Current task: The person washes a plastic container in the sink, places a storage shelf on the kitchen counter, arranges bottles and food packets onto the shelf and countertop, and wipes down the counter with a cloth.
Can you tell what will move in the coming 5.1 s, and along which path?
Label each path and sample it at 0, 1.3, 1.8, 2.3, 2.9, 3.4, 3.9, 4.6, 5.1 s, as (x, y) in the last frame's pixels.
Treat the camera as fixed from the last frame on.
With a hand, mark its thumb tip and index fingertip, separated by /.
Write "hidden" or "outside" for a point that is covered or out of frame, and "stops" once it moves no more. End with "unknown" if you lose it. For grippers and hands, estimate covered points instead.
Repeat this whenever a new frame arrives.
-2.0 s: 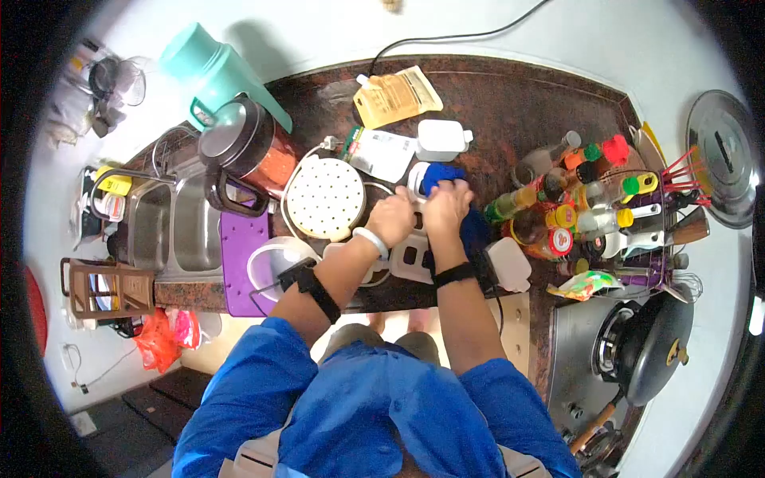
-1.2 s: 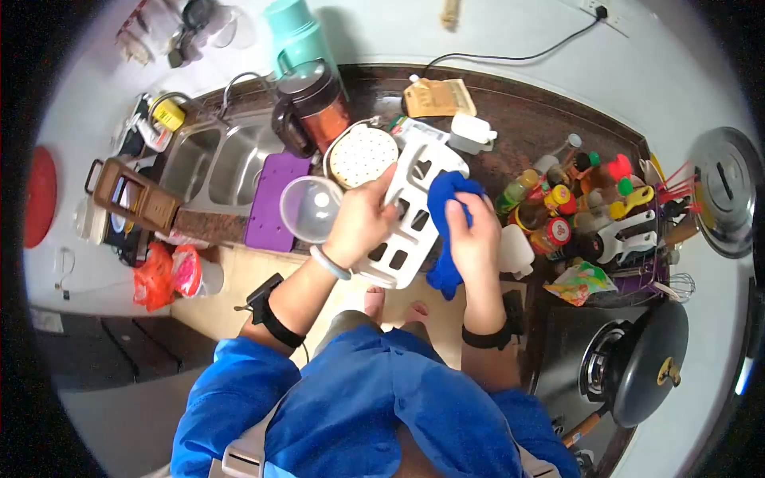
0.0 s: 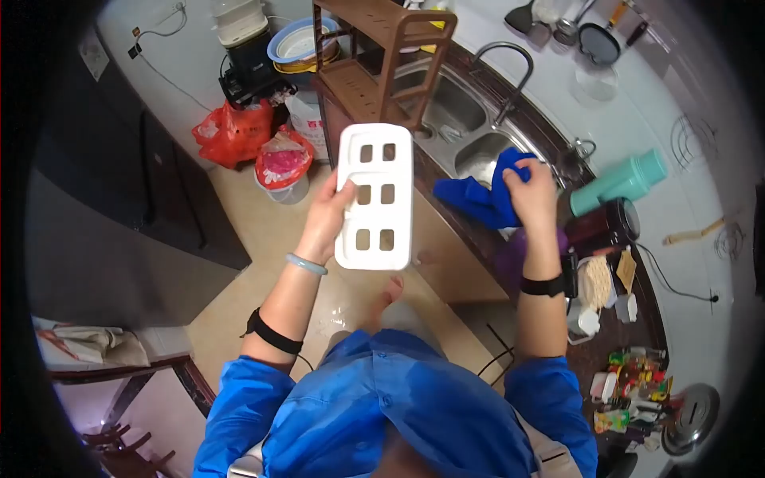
white plastic tray with six holes: (375, 195) (453, 98) (442, 96) (455, 96) (461, 96) (458, 92) (460, 92) (443, 80) (440, 65)
blue cloth: (490, 195) (460, 192) stops
grey scrubbing cloth: hidden hidden hidden (462, 77) (474, 57) (466, 50) (481, 51) hidden hidden
left hand: (353, 183)/(357, 168) (433, 94)/(444, 96) (422, 98)/(434, 98) (445, 87)/(449, 90) (458, 89)/(454, 85) (459, 89)/(455, 79) (462, 86)/(452, 77) (435, 80)/(428, 80) (434, 82)/(443, 84)
right hand: (508, 173)/(520, 166) (484, 107)/(482, 112) (453, 117)/(451, 113) (457, 96)/(454, 98) (463, 83)/(461, 73) (458, 75)/(455, 62) (459, 66)/(455, 58) (468, 80)/(463, 85) (460, 80)/(459, 78)

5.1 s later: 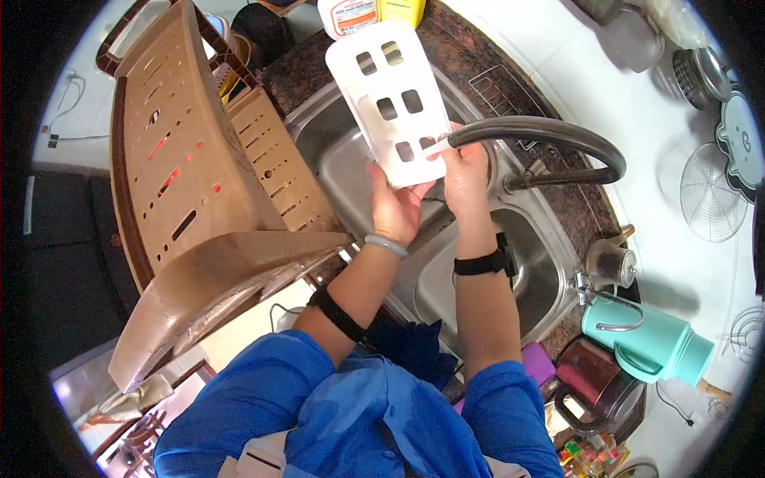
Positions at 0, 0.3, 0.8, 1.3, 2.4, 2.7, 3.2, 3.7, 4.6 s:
white plastic tray with six holes: (392, 103) (384, 100) (365, 97) (374, 130) (341, 121) (362, 113) (368, 105) (372, 107) (376, 152)
grey scrubbing cloth: hidden hidden (446, 174) (441, 197) (422, 175) (419, 168) (431, 153) (448, 167) hidden
left hand: (374, 158)/(401, 143) (370, 164)/(378, 148) (384, 162)/(366, 150) (394, 200)/(387, 179) (396, 187)/(373, 158) (417, 192)/(397, 164) (421, 191)/(401, 153) (422, 187)/(409, 151) (416, 212)/(404, 188)
right hand: (436, 139)/(437, 126) (419, 139)/(440, 115) (492, 181)/(493, 170) (563, 186)/(544, 174) (428, 188)/(432, 184) (425, 168)/(430, 161) (430, 160)/(430, 149) (467, 149)/(462, 147) (565, 201)/(557, 197)

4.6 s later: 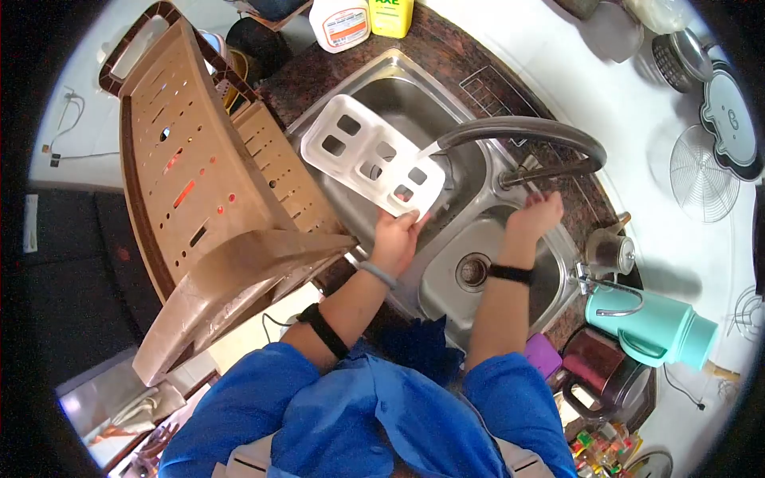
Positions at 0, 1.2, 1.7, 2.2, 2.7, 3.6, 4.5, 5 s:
white plastic tray with six holes: (374, 158) (362, 148) (414, 214) (437, 286) (434, 270) (398, 193) (399, 219) (421, 276)
dark gooseneck faucet: (564, 137) (564, 137) (548, 129) (571, 125) (571, 125) (571, 125) (571, 125) (550, 114)
left hand: (416, 212)/(403, 190) (414, 210)/(397, 192) (402, 268)/(387, 249) (386, 308)/(383, 293) (386, 326)/(373, 291) (407, 256)/(378, 216) (440, 279)/(430, 226) (419, 325)/(415, 270)
right hand: (559, 193)/(551, 189) (449, 164)/(448, 161) (565, 155)/(542, 147) (535, 305)/(542, 267) (510, 238)/(518, 210) (424, 134)/(426, 122) (427, 204)/(421, 184) (574, 163)/(547, 155)

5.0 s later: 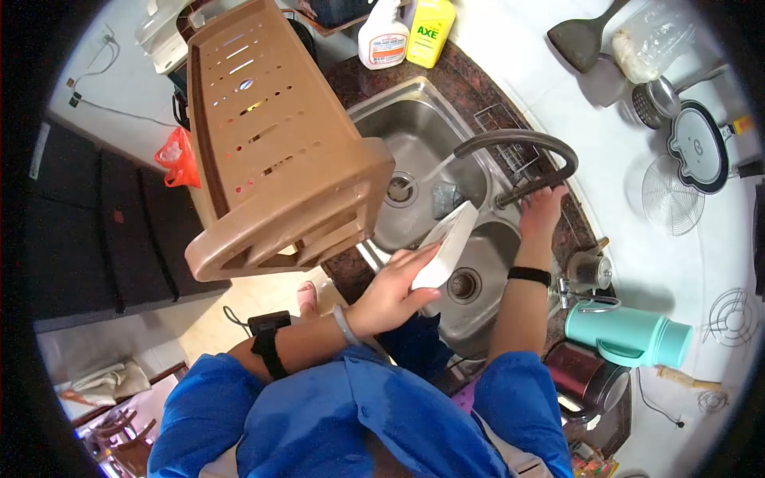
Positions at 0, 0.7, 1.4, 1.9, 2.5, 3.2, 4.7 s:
white plastic tray with six holes: (446, 245) (423, 293) outside (510, 477) (520, 459) stops
brown two-tier plastic shelf: (275, 143) (275, 143) (275, 143) (275, 143) (275, 143) (286, 122) (217, 268)
dark gooseneck faucet: (547, 143) (570, 160) stops
left hand: (436, 293)/(439, 244) (396, 295)/(402, 290) (338, 383)/(346, 374) (301, 375)/(300, 361) (162, 375)/(172, 346) (242, 119)/(242, 95) (192, 178)/(200, 174)
right hand: (562, 187)/(540, 181) (435, 311)/(459, 309) outside outside outside (286, 265)/(313, 248) (319, 368)/(338, 374)

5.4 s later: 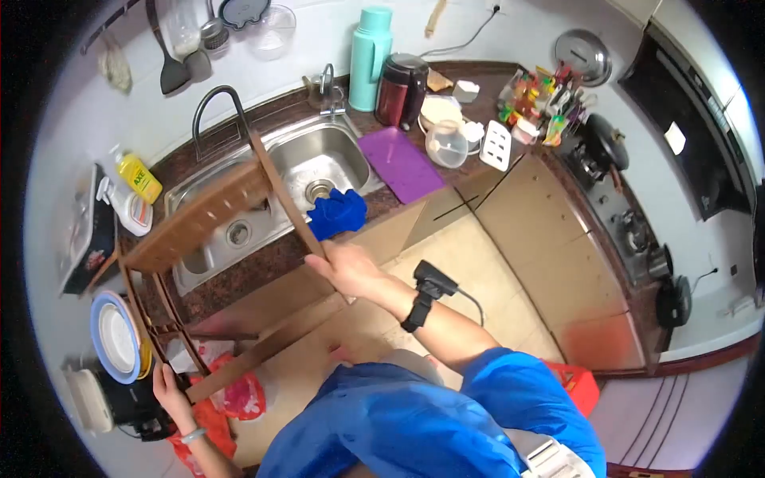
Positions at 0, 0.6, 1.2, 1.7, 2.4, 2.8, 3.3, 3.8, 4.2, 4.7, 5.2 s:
brown two-tier plastic shelf: (227, 269) (535, 271) (508, 255) (579, 105) (527, 13) (531, 35) (510, 31) (510, 47) stops
left hand: (163, 365)/(162, 359) (471, 293)/(467, 289) (436, 319)/(424, 312) (601, 191)/(580, 153) (530, 35)/(526, 33) (526, 51)/(520, 46) (511, 54)/(506, 50) (507, 67)/(502, 64) (502, 73)/(496, 71) (499, 71)/(494, 71) (511, 63)/(510, 60)
right hand: (315, 255)/(330, 252) (583, 311)/(577, 316) (566, 271)/(561, 272) (671, 169)/(670, 158) (557, 224)/(555, 225) (563, 224)/(560, 223) (564, 215)/(563, 216) (564, 204)/(565, 207) (562, 202)/(563, 206) (559, 200)/(560, 204) (557, 195)/(557, 198)

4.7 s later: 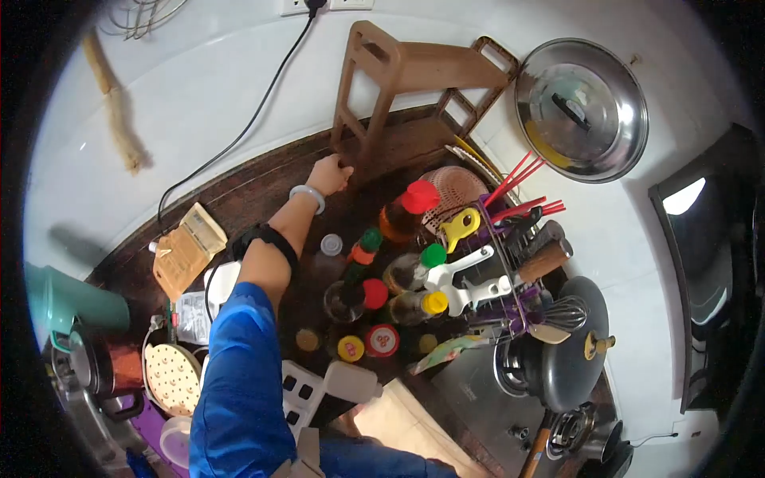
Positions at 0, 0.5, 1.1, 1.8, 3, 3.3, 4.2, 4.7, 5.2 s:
clear bottle with yellow cap: (415, 307) (415, 307) (415, 307) (416, 303) (425, 128) (420, 120) hidden hidden hidden
orange-necked bottle with green cap: (363, 251) (363, 251) (363, 251) (363, 251) (363, 251) (363, 251) (363, 251) (386, 181) (385, 131)
left hand: (349, 170)/(344, 165) (310, 217)/(322, 192) (293, 404)/(296, 380) (301, 409)/(289, 383) (289, 418)/(269, 387) (285, 411)/(265, 383) (300, 409)/(283, 381) stops
right hand: (428, 443)/(435, 437) (418, 450)/(425, 440) (416, 431)/(418, 419) (422, 321)/(428, 288) (447, 103)/(455, 108) (436, 94)/(441, 98) (374, 221)/(369, 204) (400, 153)/(408, 141) (403, 112)/(407, 107)

